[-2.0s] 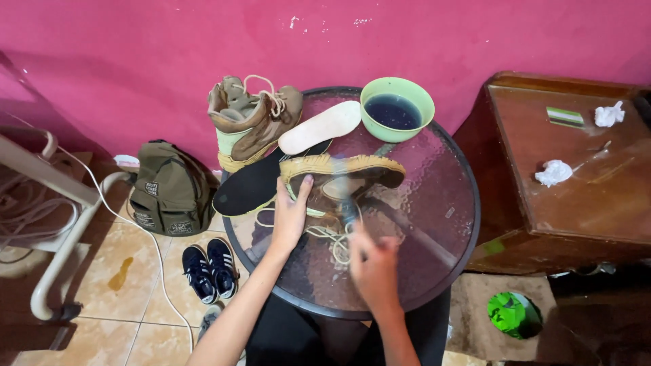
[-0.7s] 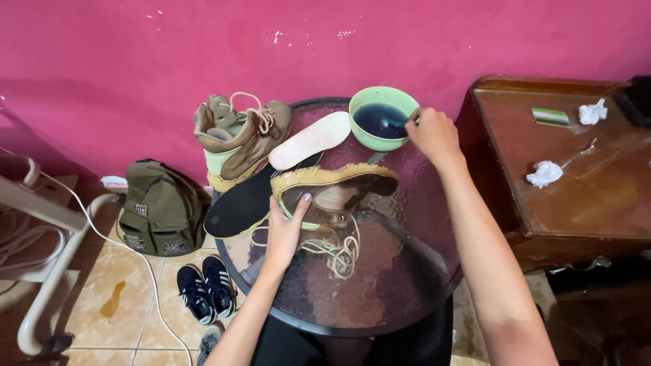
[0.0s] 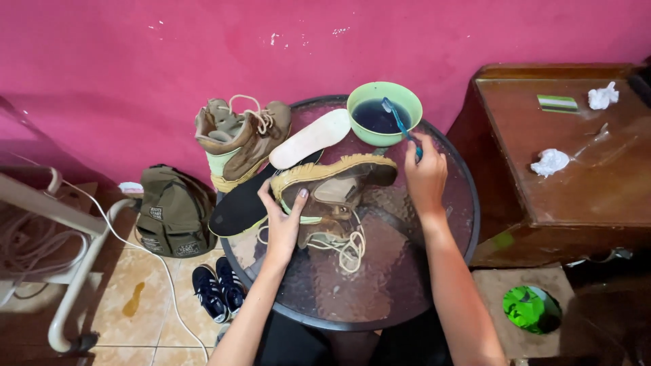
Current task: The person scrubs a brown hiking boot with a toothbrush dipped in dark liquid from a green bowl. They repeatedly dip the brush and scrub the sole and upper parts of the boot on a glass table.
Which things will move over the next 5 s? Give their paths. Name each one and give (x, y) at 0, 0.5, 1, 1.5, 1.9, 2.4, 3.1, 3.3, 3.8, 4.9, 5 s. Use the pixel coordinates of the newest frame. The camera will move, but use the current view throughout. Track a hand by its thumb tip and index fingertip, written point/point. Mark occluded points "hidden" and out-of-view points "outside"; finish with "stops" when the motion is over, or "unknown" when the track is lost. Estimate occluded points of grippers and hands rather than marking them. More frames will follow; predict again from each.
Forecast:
brown hiking boot with tan sole: (328, 189) (337, 177) (333, 184) (334, 183) (335, 183) (336, 185) stops
blue toothbrush: (402, 126) (374, 165) (354, 188) (346, 184) (349, 188) (393, 169) (393, 172) (400, 173) (407, 179) (347, 197) (337, 202)
left hand: (309, 185)/(274, 173) (315, 180)/(292, 175) (319, 190)/(292, 176) (319, 190)/(295, 174) (316, 191)/(294, 174) (316, 189)/(293, 172) (315, 191)/(293, 177) (315, 192)/(293, 177) (316, 192)/(293, 177) stops
right hand: (409, 143)/(411, 136) (390, 185)/(390, 175) (373, 209)/(372, 205) (364, 205)/(358, 198) (367, 207)/(364, 203) (402, 197)/(400, 186) (398, 203)/(400, 195) (404, 203)/(404, 197) (410, 203)/(411, 195) (366, 219)/(358, 209) (359, 231)/(349, 217)

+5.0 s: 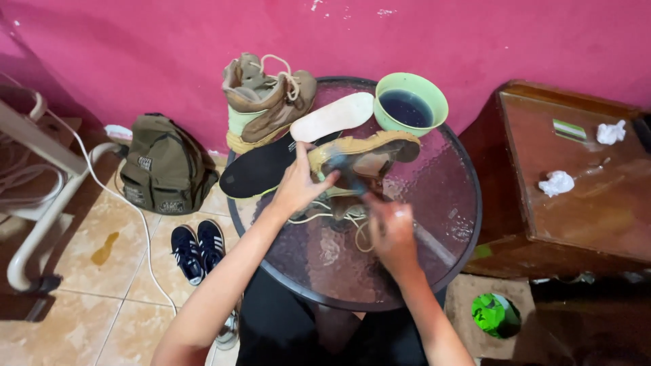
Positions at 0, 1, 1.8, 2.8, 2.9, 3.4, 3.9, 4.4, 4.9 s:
blue toothbrush: (356, 183) (389, 179) (364, 185) (366, 200) (370, 195) (376, 194) (376, 205) (386, 209) (391, 205)
left hand: (339, 174)/(316, 152) (324, 156)/(316, 151) (313, 155)/(317, 152) (321, 154)/(316, 149) stops
right hand: (372, 215)/(366, 200) (400, 203)/(400, 195) (380, 218)/(375, 201) (384, 224)/(382, 215) (391, 222)/(389, 212) (396, 221)/(398, 214) (390, 233)/(385, 219) (397, 244)/(395, 228) (401, 238)/(398, 225)

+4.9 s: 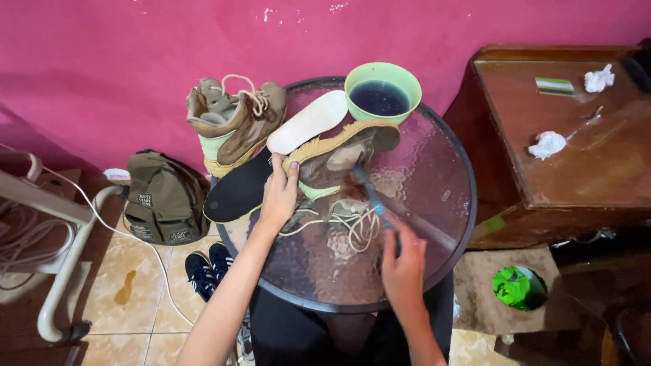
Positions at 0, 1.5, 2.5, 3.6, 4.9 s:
brown hiking boot with tan sole: (339, 166) (340, 164) (343, 173) (346, 186) (343, 185)
blue toothbrush: (375, 201) (359, 186) (405, 101) (379, 181) (380, 192)
left hand: (293, 163)/(291, 163) (295, 160)/(292, 164) (307, 171)/(296, 167) (309, 185)/(306, 171) (305, 185)/(307, 173)
right hand: (389, 233)/(386, 220) (371, 218)/(372, 205) (413, 103)/(412, 103) (401, 190)/(400, 183) (395, 201)/(396, 191)

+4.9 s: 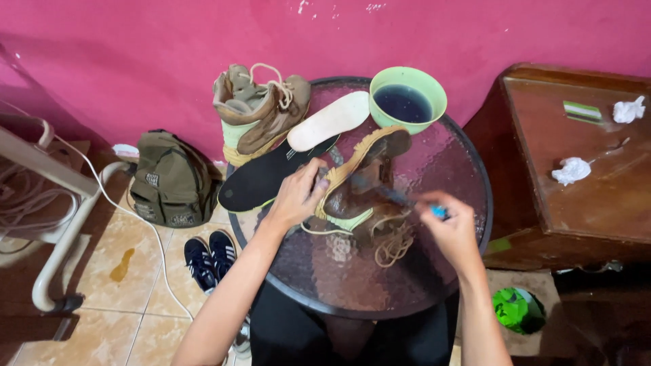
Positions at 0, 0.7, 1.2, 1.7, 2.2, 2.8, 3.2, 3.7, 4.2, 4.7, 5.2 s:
blue toothbrush: (399, 197) (403, 202) (404, 200) (405, 197) (409, 199) (421, 188) (414, 195) (415, 180) (414, 167) (414, 170) (425, 166)
left hand: (325, 183)/(327, 170) (334, 195)/(328, 168) (332, 192)/(329, 169) stops
right hand: (413, 208)/(415, 199) (421, 215)/(419, 207) (423, 212)/(420, 205) (423, 205)/(422, 198) (426, 205)/(426, 199) (437, 203)/(437, 198) (429, 204)/(428, 198) (430, 193)/(429, 186) (428, 181)/(430, 174) (429, 183)/(430, 176) (445, 174)/(442, 171)

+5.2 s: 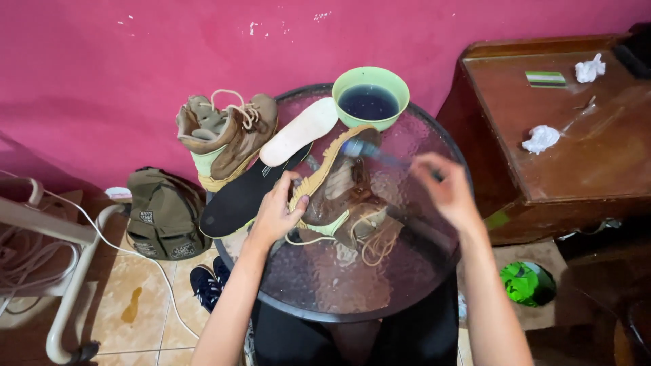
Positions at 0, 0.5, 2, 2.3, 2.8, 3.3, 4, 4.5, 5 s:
blue toothbrush: (392, 161) (394, 101) (383, 157) (368, 178) (366, 185) (367, 185) (400, 157) (393, 159) (382, 164)
right hand: (412, 165)/(409, 162) (403, 99)/(403, 99) (401, 166)/(400, 159) (389, 183)/(387, 177) (386, 188)/(385, 183) (387, 189)/(384, 185) (417, 172)/(415, 164) (404, 182)/(404, 172) (397, 178)/(395, 172)

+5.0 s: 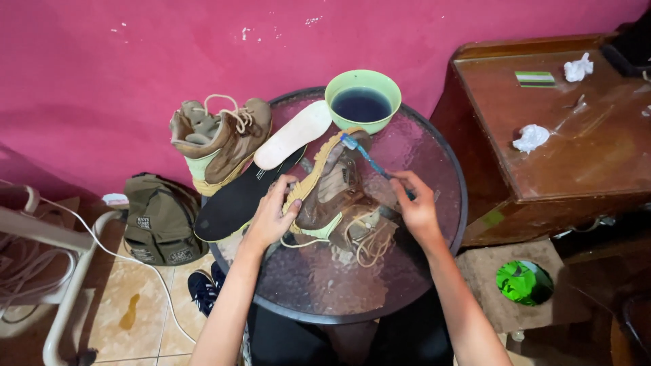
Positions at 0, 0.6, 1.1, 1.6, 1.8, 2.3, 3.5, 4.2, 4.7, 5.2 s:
brown hiking boot with tan sole: (333, 189) (329, 190) (323, 194) (322, 197) (319, 198) (318, 198) (309, 202) (317, 196) (316, 194) (310, 197)
blue toothbrush: (375, 166) (347, 218) (349, 217) (333, 237) (348, 209) (349, 208) (347, 188) (356, 165) (336, 165) (315, 199)
left hand: (299, 202)/(298, 181) (289, 197)/(299, 180) (288, 196)/(296, 184) (288, 199)/(294, 185) (287, 199)/(296, 183) (288, 198)/(294, 186) (278, 201)/(279, 183) (293, 197)/(291, 185) (292, 196)/(291, 185) (270, 197)/(271, 181)
right hand: (390, 180)/(388, 174) (363, 223)/(361, 216) (369, 229)/(359, 221) (355, 248)/(346, 239) (367, 222)/(364, 220) (364, 220)/(361, 217) (362, 199)/(356, 194) (371, 180)/(365, 173) (348, 173)/(345, 168) (332, 215)/(327, 205)

